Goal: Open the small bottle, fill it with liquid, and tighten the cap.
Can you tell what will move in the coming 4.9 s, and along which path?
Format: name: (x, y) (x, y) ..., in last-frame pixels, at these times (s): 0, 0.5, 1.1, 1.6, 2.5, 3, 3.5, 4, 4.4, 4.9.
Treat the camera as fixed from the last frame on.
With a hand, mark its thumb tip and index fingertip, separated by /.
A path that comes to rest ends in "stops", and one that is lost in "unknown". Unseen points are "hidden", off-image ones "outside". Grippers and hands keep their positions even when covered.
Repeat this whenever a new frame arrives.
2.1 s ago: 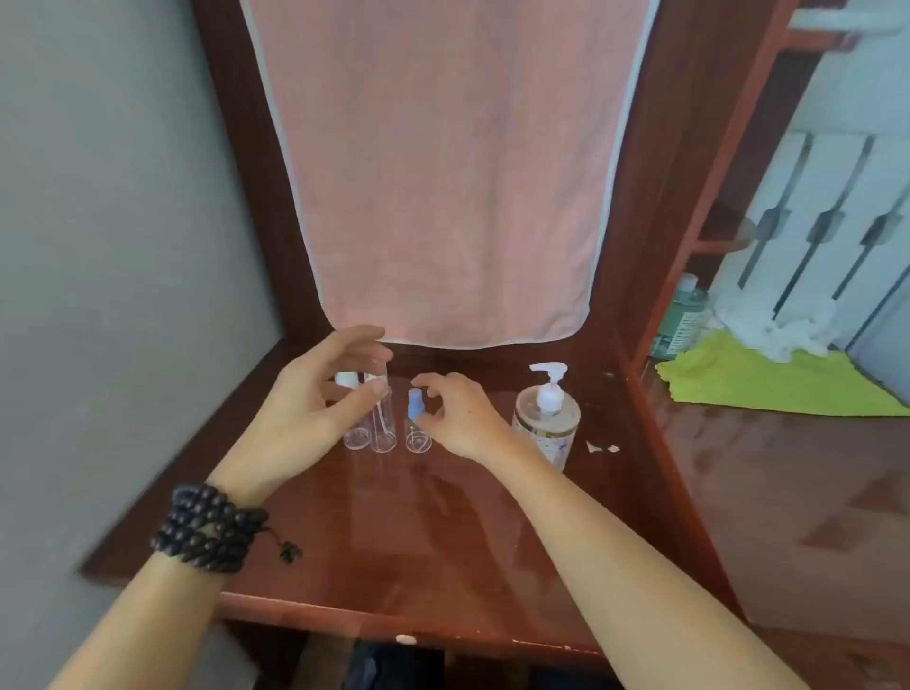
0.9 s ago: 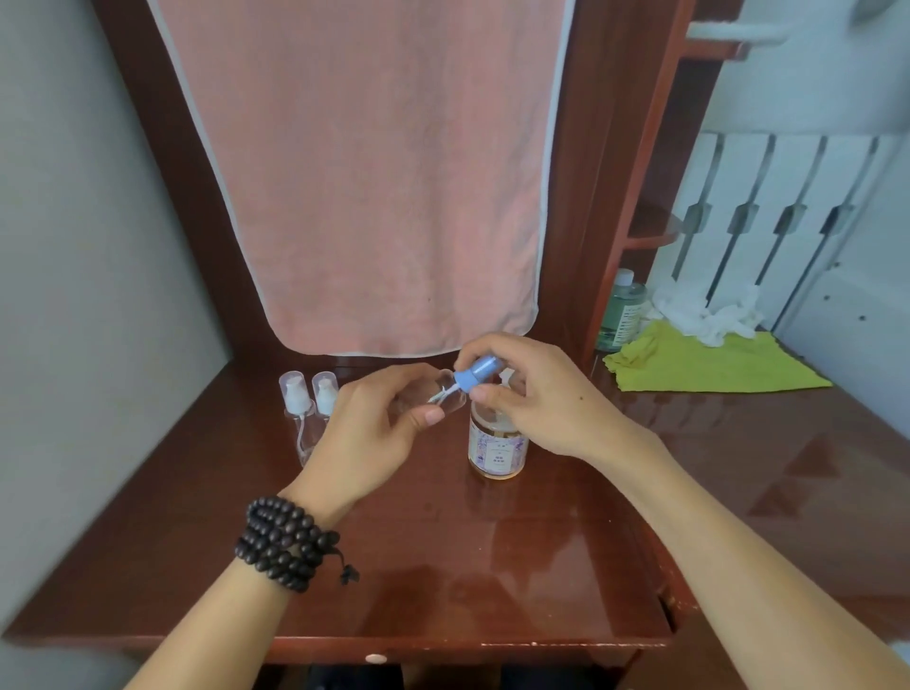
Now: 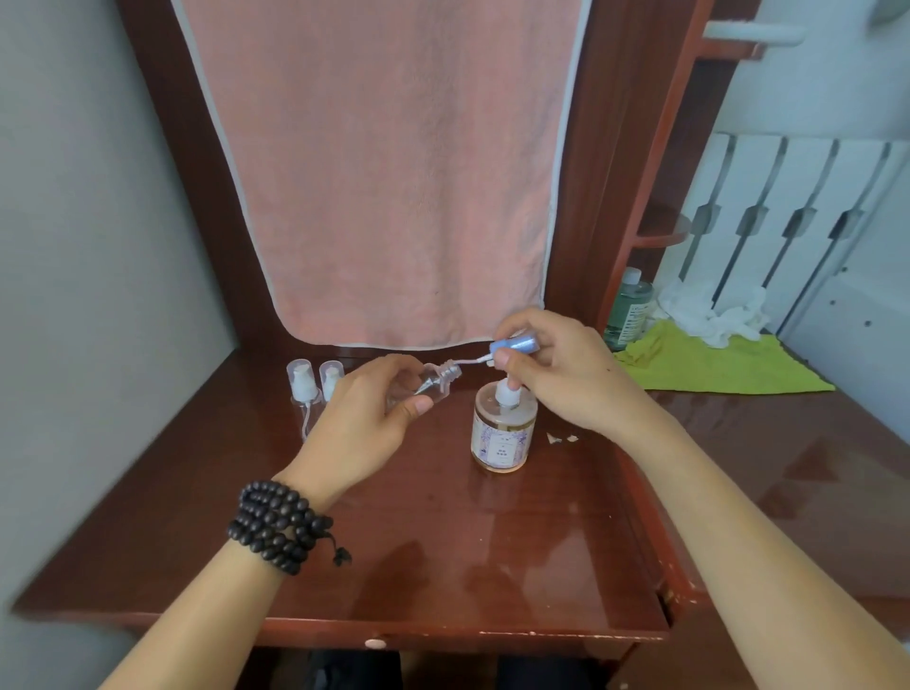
short clear plastic bottle: (427, 384) (380, 384) (394, 406) (422, 392) (467, 385) stops
blue spray top with dip tube: (512, 346) (466, 471) (448, 488) (471, 491) stops
left hand: (424, 394)/(423, 367) (388, 401)/(383, 377) (400, 425)/(398, 392) (434, 407)/(429, 382) (468, 393)/(477, 367) (469, 392)/(479, 367) (484, 388)/(483, 369) (480, 385)/(484, 364) (478, 392)/(485, 375) (479, 387)/(484, 372)
right hand: (496, 349)/(494, 346) (458, 484)/(461, 467) (432, 486)/(461, 477) (512, 353)/(518, 355) (505, 360)/(500, 346) (509, 361)/(502, 342) (513, 361)/(507, 336) (508, 358)/(506, 325) (510, 362)/(511, 329) (509, 359)/(517, 326)

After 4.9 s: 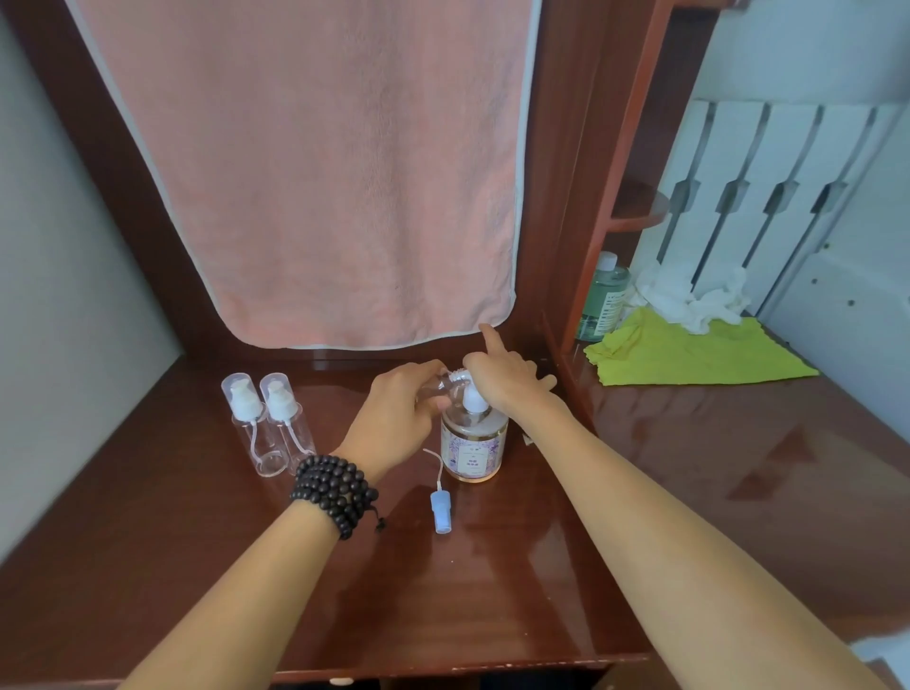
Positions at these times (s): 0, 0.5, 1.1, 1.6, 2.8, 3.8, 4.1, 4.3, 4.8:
right hand: (477, 359)/(486, 321) (478, 356)/(486, 326) (475, 337)/(484, 323) (475, 341)/(494, 323) (485, 411)/(481, 370) (487, 409)/(482, 377) (486, 411)/(482, 375) (488, 413)/(481, 377) (489, 423)/(481, 377)

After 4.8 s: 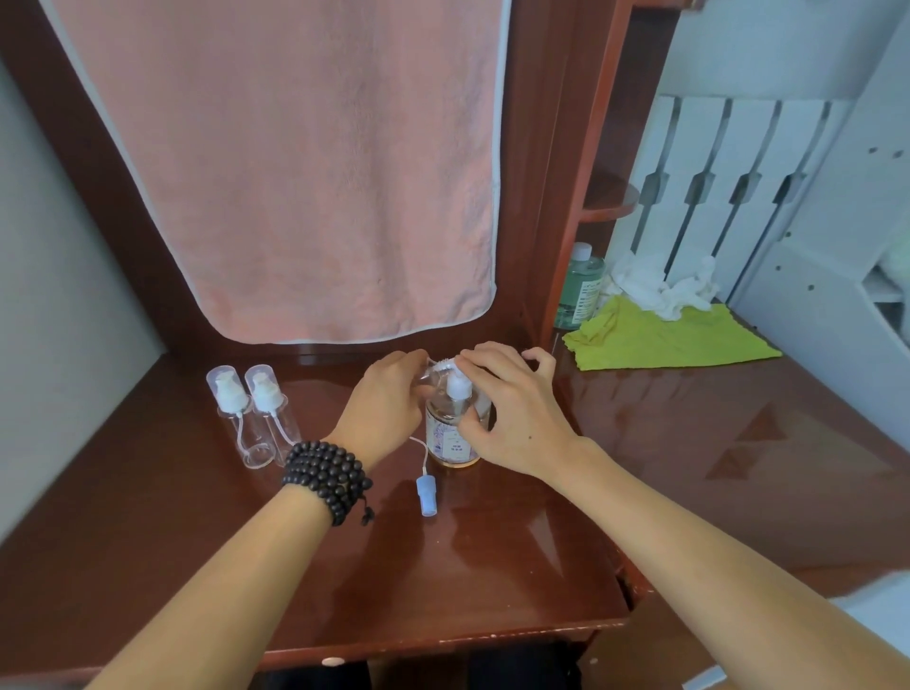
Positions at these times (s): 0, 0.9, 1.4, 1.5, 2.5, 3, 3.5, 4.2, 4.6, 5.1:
left hand: (418, 386)/(428, 370) (423, 379)/(426, 366) (423, 381)/(426, 374) (420, 389)/(421, 385) (424, 393)/(433, 385) (424, 391)/(433, 387) (426, 391)/(434, 389) (428, 378)/(435, 372) (426, 382)/(434, 376) (428, 385)/(435, 380)

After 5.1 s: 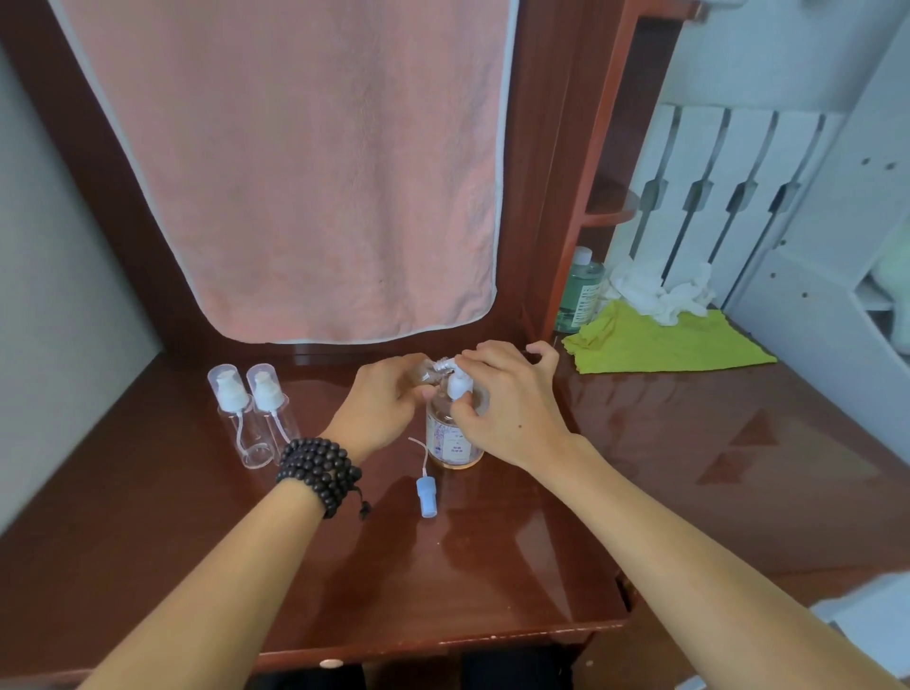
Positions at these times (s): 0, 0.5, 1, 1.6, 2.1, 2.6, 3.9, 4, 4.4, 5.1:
short clear plastic bottle: (424, 374) (425, 376) (413, 370) (393, 365) (332, 414) (330, 412) (379, 413) stops
blue spray top with dip tube: (427, 495) (427, 495) (427, 495) (427, 495) (427, 508) (406, 495) (445, 317) (436, 326) (420, 370) (411, 394)
left hand: (430, 386)/(437, 381) (431, 390)/(435, 388) (419, 381)/(426, 365) (409, 362)/(396, 343) (349, 405)/(334, 387) (347, 405)/(334, 386) (396, 424)/(389, 393) (402, 423)/(397, 392) (402, 411)/(397, 384) (407, 422)/(401, 389)
right hand: (466, 395)/(460, 370) (469, 400)/(460, 375) (465, 400)/(462, 363) (470, 406)/(456, 368) (450, 497)/(419, 495) (427, 484)/(413, 491) (440, 319)/(439, 308) (429, 330)/(433, 319) (423, 377)/(413, 361) (402, 377)/(428, 390)

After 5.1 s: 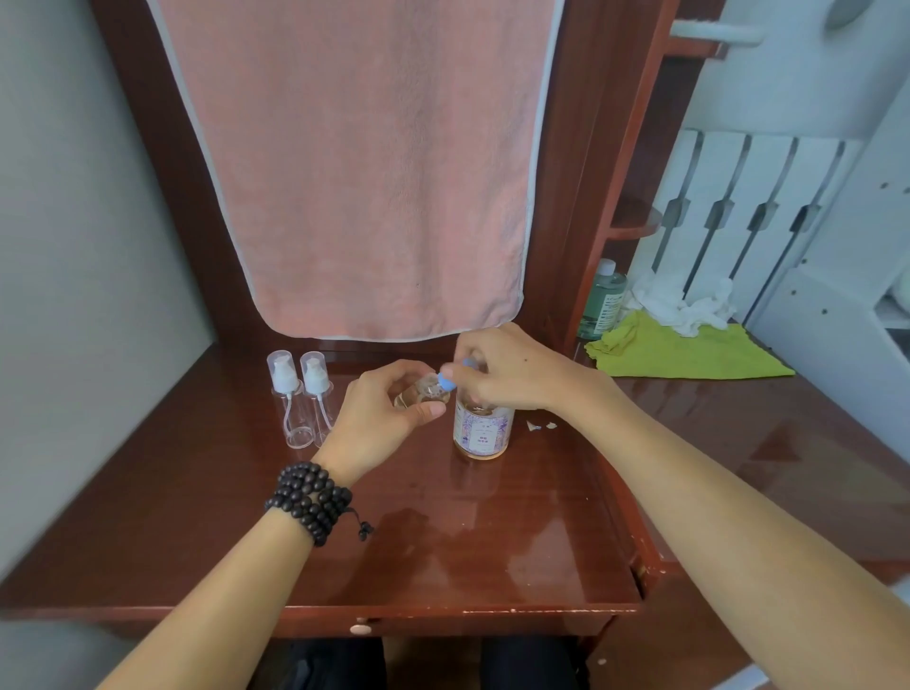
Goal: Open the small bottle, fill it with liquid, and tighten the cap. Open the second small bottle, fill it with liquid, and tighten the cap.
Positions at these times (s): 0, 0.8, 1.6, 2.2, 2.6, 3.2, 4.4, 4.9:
short clear plastic bottle: (419, 393) (417, 391) (394, 396) (354, 421) stops
blue spray top with dip tube: (449, 378) (458, 371) (437, 376) (358, 385) (355, 401) stops
tall clear plastic bottle: (323, 411) (323, 411) (323, 411) (323, 411) (323, 411) (328, 386) (383, 408) (410, 399)
small white pump top with dip tube: (316, 377) (316, 377) (316, 377) (316, 377) (316, 377) (335, 340) (397, 356) (449, 382)
translucent plastic cap: (313, 366) (313, 366) (313, 366) (313, 366) (313, 366) (342, 313) (446, 495) (447, 497)
left hand: (442, 406)/(438, 377) (442, 404)/(438, 373) (416, 414)/(404, 368) (190, 389)/(187, 360) (212, 390)/(210, 364) (329, 388)/(311, 351) (397, 401)/(386, 379) (429, 417)/(425, 379)
right hand: (441, 365)/(463, 378) (445, 375)/(457, 380) (418, 379)/(432, 386) (349, 399)/(360, 399) (334, 407)/(345, 377) (334, 317)/(345, 310) (433, 523)/(432, 479) (443, 370)/(448, 381)

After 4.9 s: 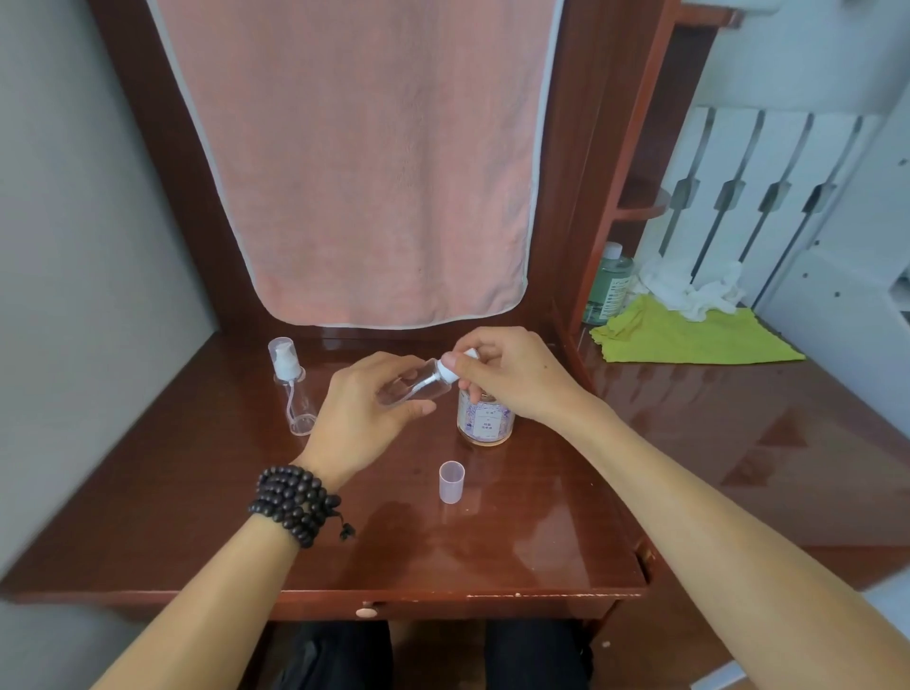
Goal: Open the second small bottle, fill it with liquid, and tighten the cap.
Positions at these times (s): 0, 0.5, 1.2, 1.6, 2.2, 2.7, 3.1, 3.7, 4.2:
tall clear plastic bottle: (412, 386) (416, 390) (417, 395) (405, 393) (367, 376) (392, 393) (420, 378) (452, 355) (459, 351)
small white pump top with dip tube: (452, 367) (460, 371) (465, 374) (489, 342) (486, 444) (478, 475) stops
left hand: (432, 403)/(427, 364) (433, 408)/(433, 370) (437, 412)/(434, 375) (418, 406)/(412, 373) (379, 375)/(360, 352) (402, 392)/(390, 371) (431, 387)/(420, 363) (455, 367)/(457, 337) (454, 366)/(462, 337)
right hand: (446, 355)/(451, 366) (462, 379)/(454, 361) (465, 385)/(450, 364) (483, 357)/(471, 339) (482, 448)/(472, 430) (477, 479)/(460, 457) (503, 358)/(490, 346) (508, 323)/(505, 272) (504, 317)/(495, 275)

